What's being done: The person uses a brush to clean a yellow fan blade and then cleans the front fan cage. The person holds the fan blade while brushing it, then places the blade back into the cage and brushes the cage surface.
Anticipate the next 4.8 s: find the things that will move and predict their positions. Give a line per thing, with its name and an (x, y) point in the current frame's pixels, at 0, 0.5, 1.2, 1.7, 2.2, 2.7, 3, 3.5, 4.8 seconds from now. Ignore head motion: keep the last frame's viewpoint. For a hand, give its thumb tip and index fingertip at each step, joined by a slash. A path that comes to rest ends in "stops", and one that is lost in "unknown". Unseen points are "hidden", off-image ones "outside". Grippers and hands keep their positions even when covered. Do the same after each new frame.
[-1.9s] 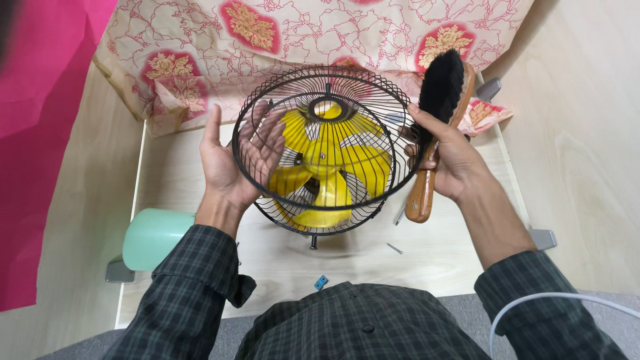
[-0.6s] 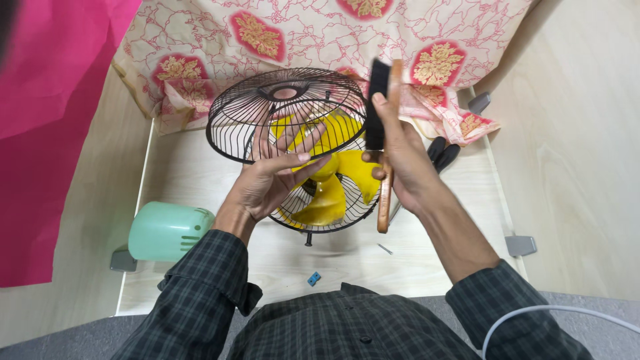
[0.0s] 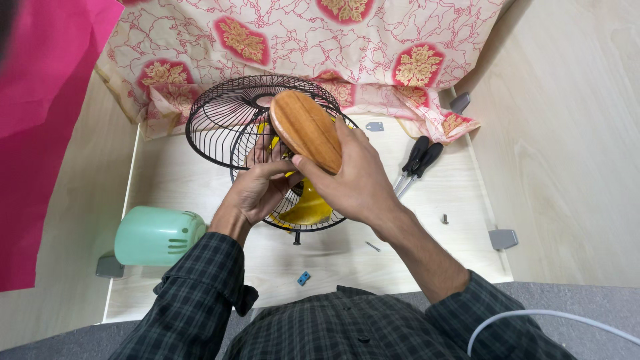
black wire front fan cage: (262, 122) (278, 118) (282, 110) (303, 109) (283, 107) (286, 106) (287, 98) stops
wooden brush with black bristles: (316, 140) (348, 113) (338, 120) (367, 109) (342, 127) (361, 99) (347, 111) (343, 82) (341, 86)
left hand: (294, 162)/(281, 127) (310, 175)/(298, 122) (313, 155)/(302, 119) (330, 167)/(321, 118) (313, 158)/(298, 118) (312, 167)/(302, 113) (310, 160)/(298, 109) (312, 170)/(317, 119) (313, 159)/(305, 114)
right hand: (297, 160)/(343, 114) (329, 122)/(362, 92) (323, 140)/(342, 100) (349, 119)/(379, 88) (326, 145)/(348, 104) (346, 113)/(368, 82) (335, 133)/(361, 96) (327, 97)/(353, 64) (329, 100)/(357, 74)

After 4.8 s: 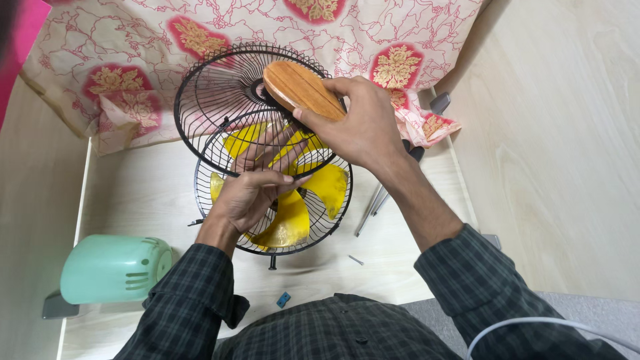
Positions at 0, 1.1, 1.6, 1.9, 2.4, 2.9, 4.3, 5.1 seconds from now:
black wire front fan cage: (257, 111) (273, 115) (262, 107) (275, 114) (266, 107) (270, 121) (260, 101) (263, 102)
wooden brush with black bristles: (313, 100) (369, 141) (335, 120) (319, 103) (312, 118) (305, 102) (305, 101) (346, 100)
left hand: (285, 181)/(275, 128) (223, 124)/(264, 108) (195, 125)/(252, 107) (202, 132)/(256, 115) (192, 130)/(246, 111) (199, 140)/(253, 122) (187, 122)/(244, 100) (181, 127)/(239, 110)
right hand: (299, 116)/(331, 85) (334, 154)/(333, 149) (322, 132)/(333, 120) (307, 125)/(330, 91) (299, 141)/(322, 100) (291, 114)/(310, 91) (294, 115)/(315, 85) (336, 105)/(358, 88)

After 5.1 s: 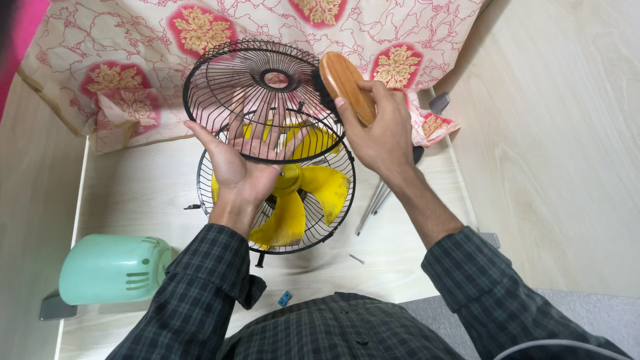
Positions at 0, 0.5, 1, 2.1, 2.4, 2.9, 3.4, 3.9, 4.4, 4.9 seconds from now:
black wire front fan cage: (266, 100) (261, 103) (271, 102) (263, 105) (274, 109) (263, 104) (272, 116) (279, 103) (274, 96) (242, 96)
wooden brush with black bristles: (349, 98) (305, 139) (348, 96) (329, 127) (354, 97) (352, 149) (376, 130) (368, 133) (368, 129) (345, 137)
left hand: (184, 124)/(240, 108) (188, 109)/(242, 96) (195, 116)/(246, 102) (187, 120)/(236, 109) (197, 128)/(241, 117) (186, 128)/(228, 113) (177, 133)/(227, 116) (159, 121)/(238, 84) (285, 132)/(246, 107) (285, 135)/(263, 105)
right hand: (340, 103)/(361, 86) (295, 165)/(312, 123) (336, 104)/(358, 80) (324, 144)/(335, 114) (347, 104)/(364, 85) (348, 145)/(365, 132) (360, 106)/(375, 115) (360, 100)/(350, 109) (356, 94)/(353, 107) (329, 133)/(356, 110)

